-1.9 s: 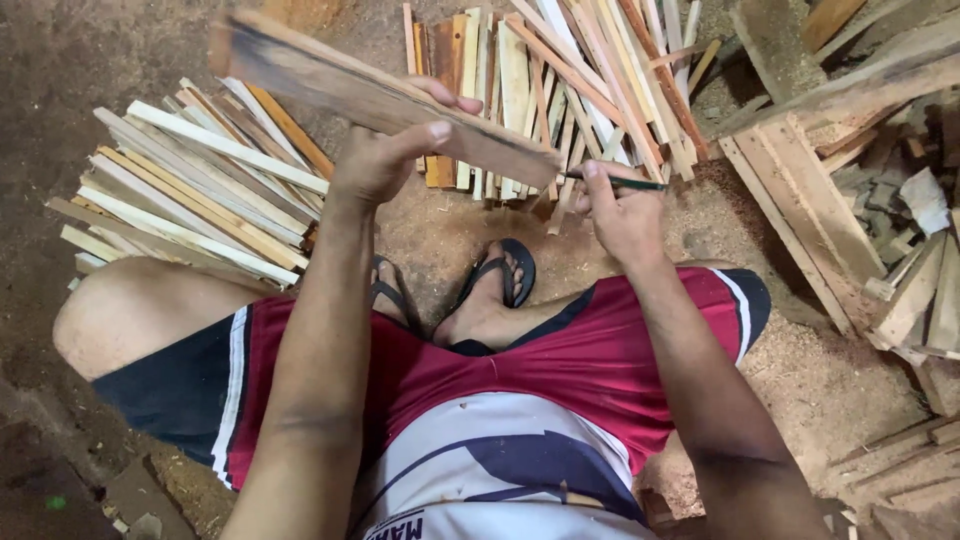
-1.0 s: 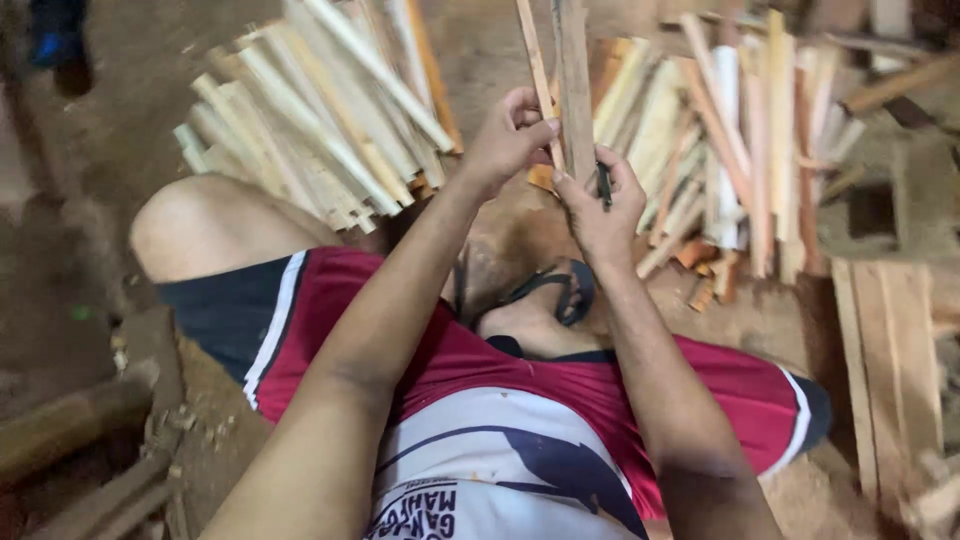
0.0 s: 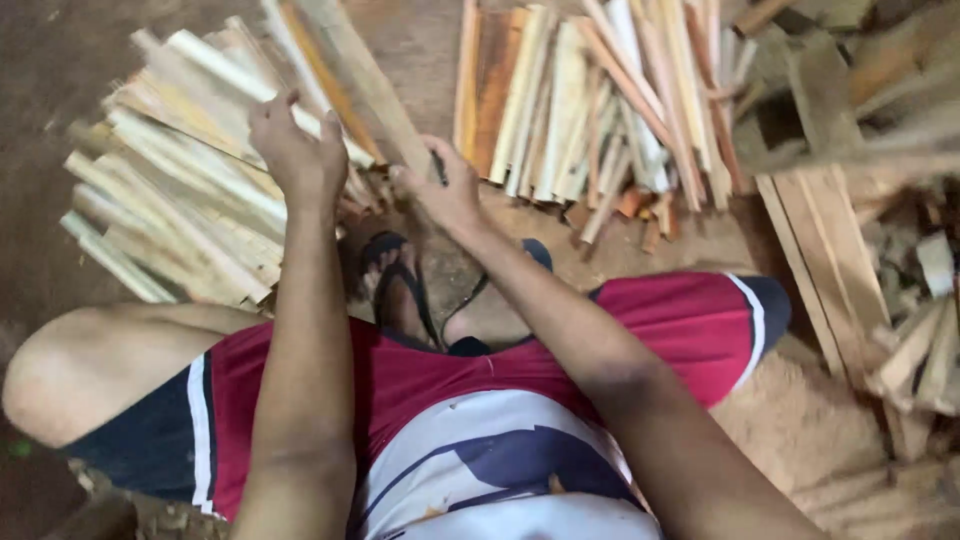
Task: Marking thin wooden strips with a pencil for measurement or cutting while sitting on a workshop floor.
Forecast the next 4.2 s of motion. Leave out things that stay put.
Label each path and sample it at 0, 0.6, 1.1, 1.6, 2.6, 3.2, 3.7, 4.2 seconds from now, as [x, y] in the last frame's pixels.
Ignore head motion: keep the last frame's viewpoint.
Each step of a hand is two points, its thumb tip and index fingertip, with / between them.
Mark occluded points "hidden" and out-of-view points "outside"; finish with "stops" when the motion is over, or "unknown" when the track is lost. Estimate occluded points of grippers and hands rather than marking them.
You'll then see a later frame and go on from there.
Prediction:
wide wooden template board with dark stain: [367, 83] [729, 107] [737, 139] [578, 108] [542, 119] [521, 115] [600, 102] [267, 122]
dark green pencil: [438, 166] [727, 189] [748, 217] [653, 222] [661, 160] [624, 225] [635, 203] [370, 170]
thin pale peach wooden strip: hidden [689, 95] [661, 121] [631, 111] [561, 88] [539, 96] [515, 94] [216, 110]
left hand: [328, 120]/[298, 93] [586, 152]/[585, 115] [633, 154]/[614, 123] [621, 196]/[622, 168] [606, 219]/[618, 178] [577, 156]/[590, 129] [540, 149]/[548, 129] [281, 140]/[275, 133]
right hand: [399, 176]/[415, 141] [707, 187]/[747, 161] [680, 210]/[711, 182] [612, 222]/[646, 186] [635, 141]/[623, 113] [581, 220]/[631, 166] [587, 193]/[598, 175] [330, 183]/[334, 171]

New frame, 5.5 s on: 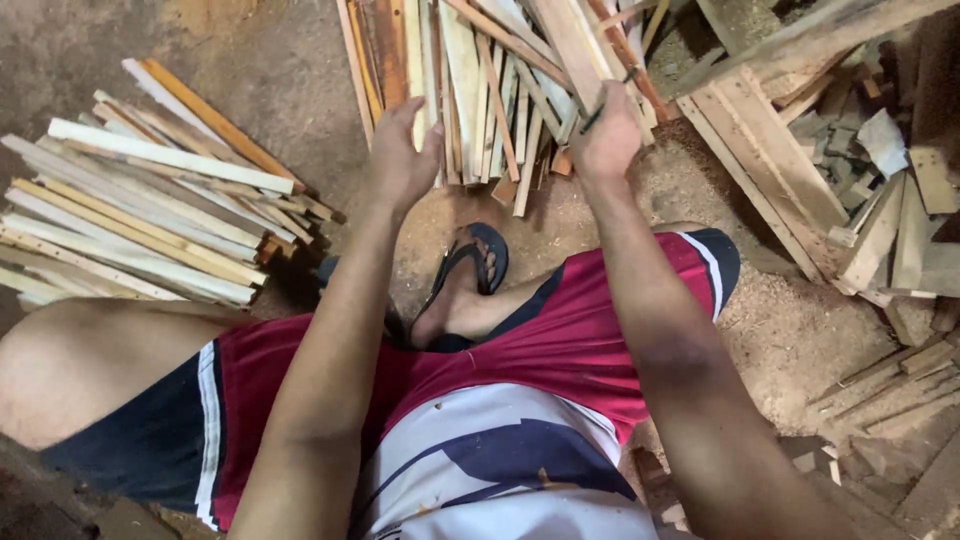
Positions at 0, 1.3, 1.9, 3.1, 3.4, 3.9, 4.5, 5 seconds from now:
wide wooden template board with dark stain: [578, 48] [401, 104] [382, 147] [373, 134] [486, 104] [307, 111] [107, 224] [458, 61]
dark green pencil: [600, 108] [521, 185] [512, 200] [557, 203] [525, 185] [381, 172] [201, 255] [488, 120]
thin salmon wooden strip: [507, 40] [366, 92] [405, 111] [386, 103] [440, 93] [288, 103] [56, 263] hidden
left hand: [434, 130]/[422, 99] [461, 185]/[460, 142] [443, 180]/[443, 150] [417, 159]/[422, 130] [453, 147]/[460, 115] [313, 148]/[304, 146] [144, 261]/[92, 286] [315, 137]/[291, 107]
right hand: [599, 102]/[599, 95] [484, 203]/[504, 160] [477, 215]/[487, 179] [504, 207]/[526, 169] [488, 188]/[493, 155] [352, 192]/[361, 158] [168, 282]/[179, 236] [478, 119]/[484, 75]

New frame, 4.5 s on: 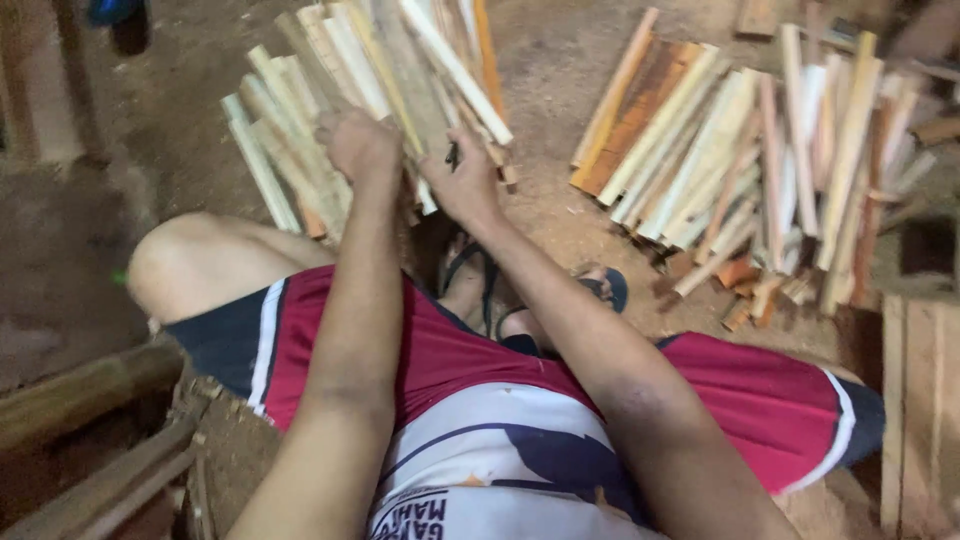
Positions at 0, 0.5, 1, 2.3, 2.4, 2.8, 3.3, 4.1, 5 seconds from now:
wide wooden template board with dark stain: [415, 83] [787, 160] [862, 216] [826, 176] [823, 180] [827, 183] [700, 174] [719, 173] [721, 169]
dark green pencil: [453, 154] [764, 223] [832, 285] [783, 303] [784, 304] [796, 302] [751, 290] [801, 305] [759, 295]
thin pink wooden strip: [771, 168] [771, 168] [777, 170] [701, 141] [699, 147] [694, 148] [697, 148] [702, 148] [702, 121]
left hand: [388, 119]/[340, 110] [623, 134]/[630, 99] [723, 216]/[725, 197] [740, 215]/[761, 190] [740, 217]/[754, 201] [744, 218]/[752, 209] [742, 266]/[748, 237] [761, 258]/[777, 231] [776, 241]/[776, 218]
right hand: [419, 159]/[447, 128] [753, 215]/[801, 188] [789, 270]/[830, 254] [740, 274]/[807, 256] [741, 282]/[792, 262] [740, 281]/[809, 264] [697, 278]/[753, 255] [778, 286]/[834, 264] [720, 282]/[785, 253]

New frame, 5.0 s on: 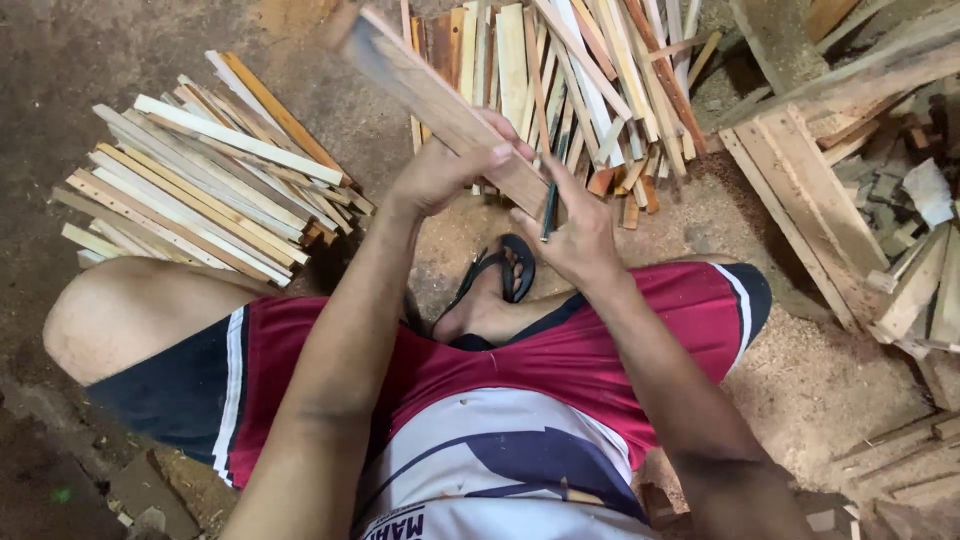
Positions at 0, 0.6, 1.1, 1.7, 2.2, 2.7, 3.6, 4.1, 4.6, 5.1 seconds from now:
wide wooden template board with dark stain: [447, 117] [346, 100] [175, 187] [264, 184] [210, 186] [232, 103] [401, 81] [537, 79] [550, 86] [674, 81]
dark green pencil: [550, 198] [411, 165] [259, 221] [293, 260] [295, 200] [296, 150] [437, 143] [562, 154] [595, 184] [669, 160]
thin pink wooden strip: [447, 85] [294, 118] [93, 216] hidden hidden hidden hidden hidden hidden hidden
thin orange-brown wooden strip: [537, 83] [537, 83] [537, 83] [537, 83] [537, 83] [537, 83] [537, 83] [513, 89] [482, 98] [425, 96]
pile of thin wooden strips: [207, 177] [207, 177] [207, 177] [157, 223] [171, 219] [164, 215] [204, 185] stops
left hand: [516, 150]/[513, 131] [330, 135]/[324, 136] [135, 229]/[107, 236] [215, 202]/[125, 226] [206, 217]/[118, 210] [196, 221]/[119, 220] [287, 142]/[216, 128] [509, 156]/[504, 146] [525, 149]/[535, 145] [448, 127]/[459, 103]
right hand: [521, 205]/[542, 154] [373, 180]/[383, 148] [225, 245]/[233, 201] [261, 259]/[284, 246] [249, 263]/[259, 250] [268, 160]/[282, 126] [417, 149]/[433, 125] [553, 160]/[571, 130] [547, 187]/[586, 139] [636, 142]/[681, 95]

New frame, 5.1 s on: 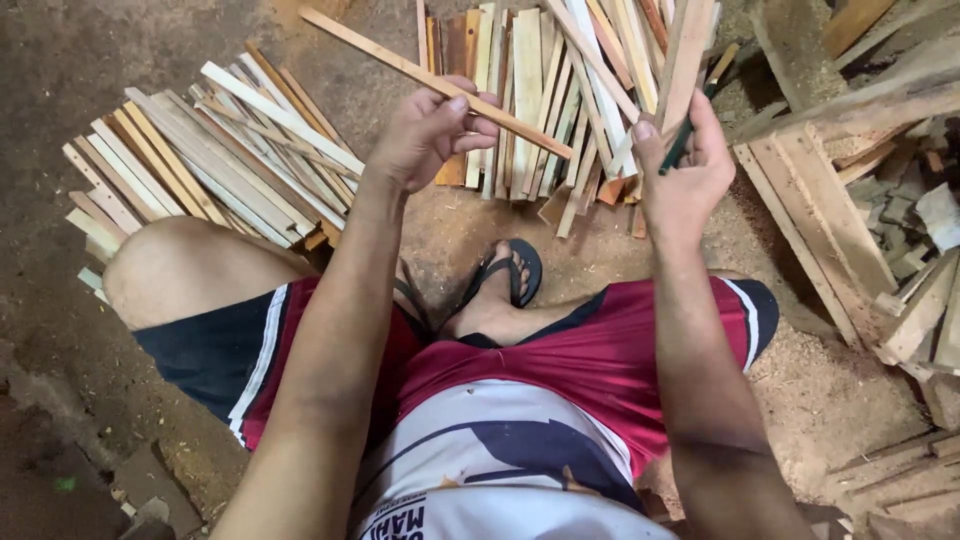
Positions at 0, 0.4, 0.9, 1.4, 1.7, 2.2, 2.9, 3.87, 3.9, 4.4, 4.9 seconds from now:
wide wooden template board with dark stain: [684, 67] [586, 93] [472, 88] [458, 102] [466, 113] [453, 92] [440, 90] [244, 133] [233, 138] [395, 78] [596, 45]
dark green pencil: [677, 145] [614, 153] [570, 175] [562, 181] [612, 162] [597, 160] [560, 184] [301, 183] [299, 189] [453, 153] [615, 106]
thin orange-brown wooden strip: [438, 83] [451, 89] [460, 86] [471, 83] [481, 98] [463, 77] [455, 76] [192, 139] [192, 139] hidden hidden
thin pale beige wooden strip: [593, 57] [593, 57] [593, 57] [593, 57] [593, 57] [593, 57] [593, 57] [593, 57] [593, 57] [593, 57] [561, 32]
left hand: [463, 108]/[473, 86] [487, 103]/[491, 99] [538, 157]/[537, 132] [535, 156]/[541, 130] [536, 161]/[540, 135] [540, 176]/[546, 140] [515, 131]/[519, 110] [232, 181]/[220, 172] [223, 187]/[212, 178] [335, 133]/[315, 108] [499, 146]/[496, 113]
right hand: [645, 128]/[690, 81] [574, 155]/[595, 123] [528, 189]/[553, 147] [523, 192]/[545, 156] [600, 152]/[600, 111] [564, 133]/[547, 152] [507, 197]/[551, 130] [287, 194]/[297, 164] [285, 200]/[295, 168] [442, 152]/[447, 120] [617, 109]/[623, 75]

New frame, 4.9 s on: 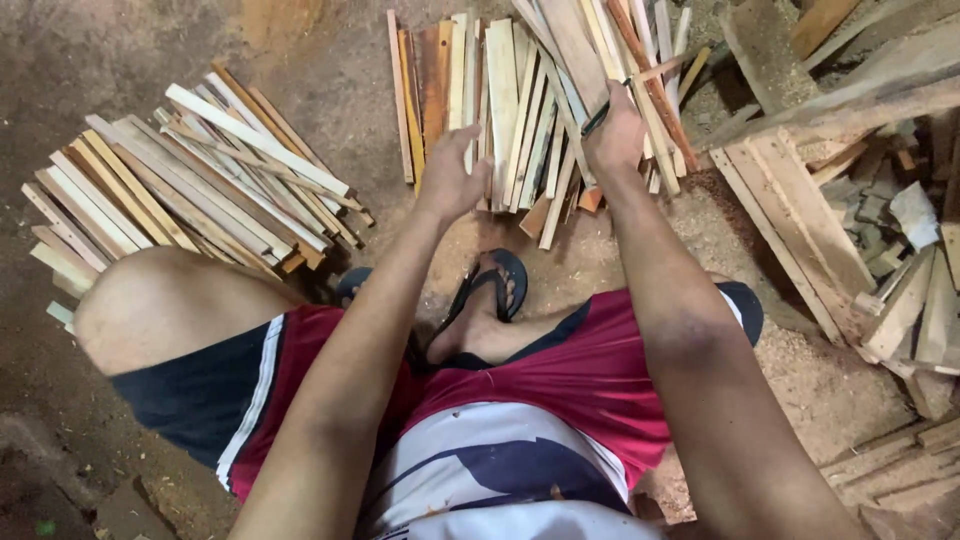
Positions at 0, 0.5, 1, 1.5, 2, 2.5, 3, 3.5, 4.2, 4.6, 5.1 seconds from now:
wide wooden template board with dark stain: [578, 52] [543, 73] [419, 116] [417, 141] [431, 131] [405, 128] [354, 137] [518, 111] [250, 141] [269, 134] [582, 64]
dark green pencil: [600, 114] [590, 157] [536, 197] [528, 217] [562, 179] [565, 185] [590, 208] [557, 199] [309, 183] [324, 189] [588, 129]
thin pale beige wooden strip: [540, 33] [481, 79] [456, 91] [425, 106] [451, 103] [424, 95] [393, 108] [469, 123] [217, 151] hidden hidden
left hand: [483, 163]/[477, 128] [503, 125]/[482, 110] [510, 190]/[512, 148] [502, 194]/[505, 157] [522, 222]/[525, 185] [499, 206]/[508, 179] [435, 167]/[440, 131] [482, 158]/[479, 148] [259, 194]/[243, 177] [266, 175]/[258, 165] [452, 154]/[454, 133]
right hand: [602, 117]/[607, 82] [533, 164]/[562, 122] [497, 203]/[520, 166] [493, 216]/[513, 181] [548, 150]/[517, 133] [512, 162]/[495, 163] [556, 190]/[542, 189] [501, 203]/[536, 166] [288, 202]/[284, 170] [310, 197]/[313, 169] [574, 131]/[600, 97]

